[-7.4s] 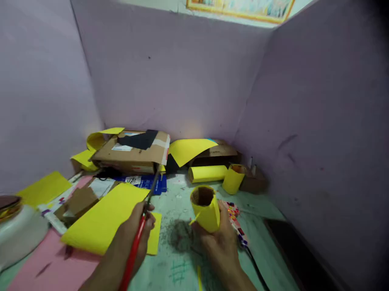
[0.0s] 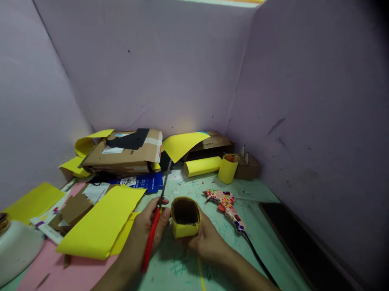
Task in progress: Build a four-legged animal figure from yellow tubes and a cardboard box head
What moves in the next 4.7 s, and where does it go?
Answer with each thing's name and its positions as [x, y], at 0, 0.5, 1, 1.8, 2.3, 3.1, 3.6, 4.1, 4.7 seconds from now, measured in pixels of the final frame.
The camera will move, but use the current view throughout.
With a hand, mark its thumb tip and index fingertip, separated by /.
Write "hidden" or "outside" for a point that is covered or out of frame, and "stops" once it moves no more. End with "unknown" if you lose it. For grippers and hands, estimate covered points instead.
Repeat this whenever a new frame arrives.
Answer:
yellow paper-covered tube: [185, 218] [193, 206] [194, 203] [193, 204] [195, 202] [196, 202] [192, 210] [198, 203] [192, 212]
large red and yellow scissors: [159, 210] [159, 216] [164, 218] [164, 223] [163, 225] [155, 215] [149, 206] [150, 214] [150, 214]
left hand: [169, 206]/[167, 205] [160, 221]/[167, 200] [152, 221]/[165, 198] [161, 229]/[171, 209] [160, 231]/[172, 213] [157, 226]/[168, 215] [151, 207]/[151, 199] [173, 211]/[171, 202] [187, 220]/[185, 200]
right hand: [178, 240]/[175, 208] [184, 224]/[190, 199] [188, 219]/[192, 197] [190, 220]/[191, 199] [194, 217]/[195, 197] [192, 218]/[196, 199] [183, 231]/[183, 201] [194, 207]/[189, 205] [185, 234]/[186, 208]

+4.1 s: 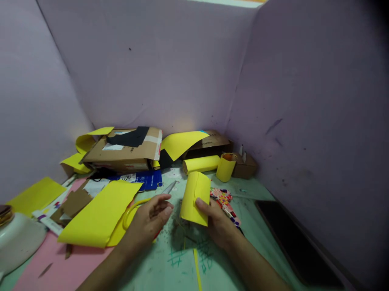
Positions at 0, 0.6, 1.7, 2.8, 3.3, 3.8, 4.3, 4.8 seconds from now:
yellow paper-covered tube: [196, 199] [189, 208] [198, 205] [196, 214] [194, 212] [193, 209] [195, 205] [203, 193]
large folded yellow paper sheet: [102, 213] [102, 213] [102, 213] [93, 195] [56, 100] [95, 140] [81, 144] [81, 144]
left hand: [171, 206]/[169, 197] [185, 214]/[184, 196] [152, 206]/[157, 198] [61, 191]/[70, 193] [45, 103]/[38, 105] [93, 129]/[88, 127] [142, 231]/[155, 205] [156, 211]/[156, 201]
right hand: [192, 202]/[187, 201] [182, 227]/[184, 203] [197, 205]/[190, 205] [194, 211]/[186, 213] unknown

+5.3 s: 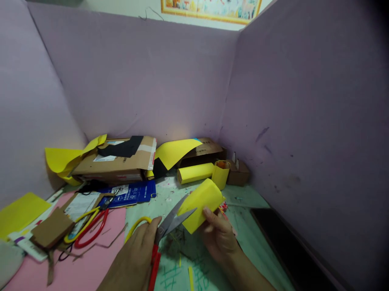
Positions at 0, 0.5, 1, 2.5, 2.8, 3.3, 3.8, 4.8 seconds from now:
yellow paper-covered tube: [201, 205] [196, 209] [195, 209] [190, 213] [191, 213] [189, 215] stops
left hand: [148, 249]/[163, 219] [150, 245]/[161, 220] [150, 243]/[161, 222] [149, 243]/[161, 224] [151, 242]/[162, 226] [151, 241]/[163, 224] [151, 245]/[163, 227] [149, 248]/[162, 225]
right hand: [204, 208]/[201, 188] [197, 212]/[194, 189] [198, 212]/[196, 194] [190, 215]/[189, 196] [190, 215]/[189, 195] [186, 219]/[187, 198] [187, 218]/[185, 201] [185, 222]/[185, 205]

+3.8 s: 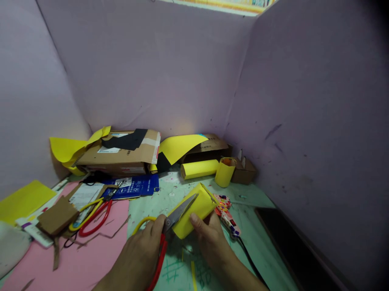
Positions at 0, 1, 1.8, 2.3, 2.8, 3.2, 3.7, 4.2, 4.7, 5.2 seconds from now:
yellow paper-covered tube: [194, 210] [193, 212] [184, 221] [183, 223] [183, 222] [186, 217] [186, 218] [178, 219] [233, 197] [235, 197]
large red and yellow scissors: [163, 229] [163, 228] [162, 227] [163, 227] [162, 229] [141, 216] [125, 212] [122, 217] stops
left hand: [154, 237]/[166, 220] [152, 240]/[165, 219] [150, 234]/[162, 214] [149, 235]/[162, 216] [150, 235]/[163, 218] [137, 217]/[142, 216] [126, 213]/[127, 208] [170, 245]/[167, 202] [121, 200]/[121, 192] [124, 203]/[128, 212]
right hand: [192, 214]/[190, 196] [190, 218]/[189, 201] [181, 226]/[179, 206] [178, 228]/[177, 210] [178, 227]/[179, 210] [192, 217]/[183, 208] [191, 226]/[186, 207] [177, 240]/[175, 205] [220, 201]/[228, 187] [220, 202]/[229, 190]

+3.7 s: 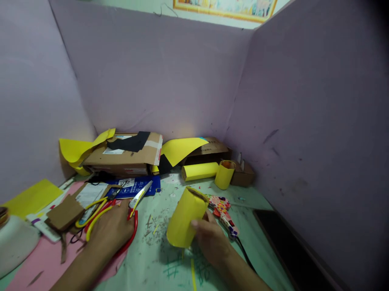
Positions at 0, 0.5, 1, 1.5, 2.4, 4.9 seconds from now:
yellow paper-covered tube: [187, 217] [179, 218] [232, 198] [233, 198] [214, 200] [170, 211]
left hand: [129, 212]/[130, 207] [171, 242]/[169, 202] [127, 197]/[127, 190] [130, 201]/[132, 210] outside [177, 218]/[173, 207]
right hand: [192, 224]/[187, 206] [178, 238]/[177, 205] [219, 201]/[227, 188] [219, 202]/[228, 191] [204, 201]/[216, 186] [216, 174]/[224, 170]

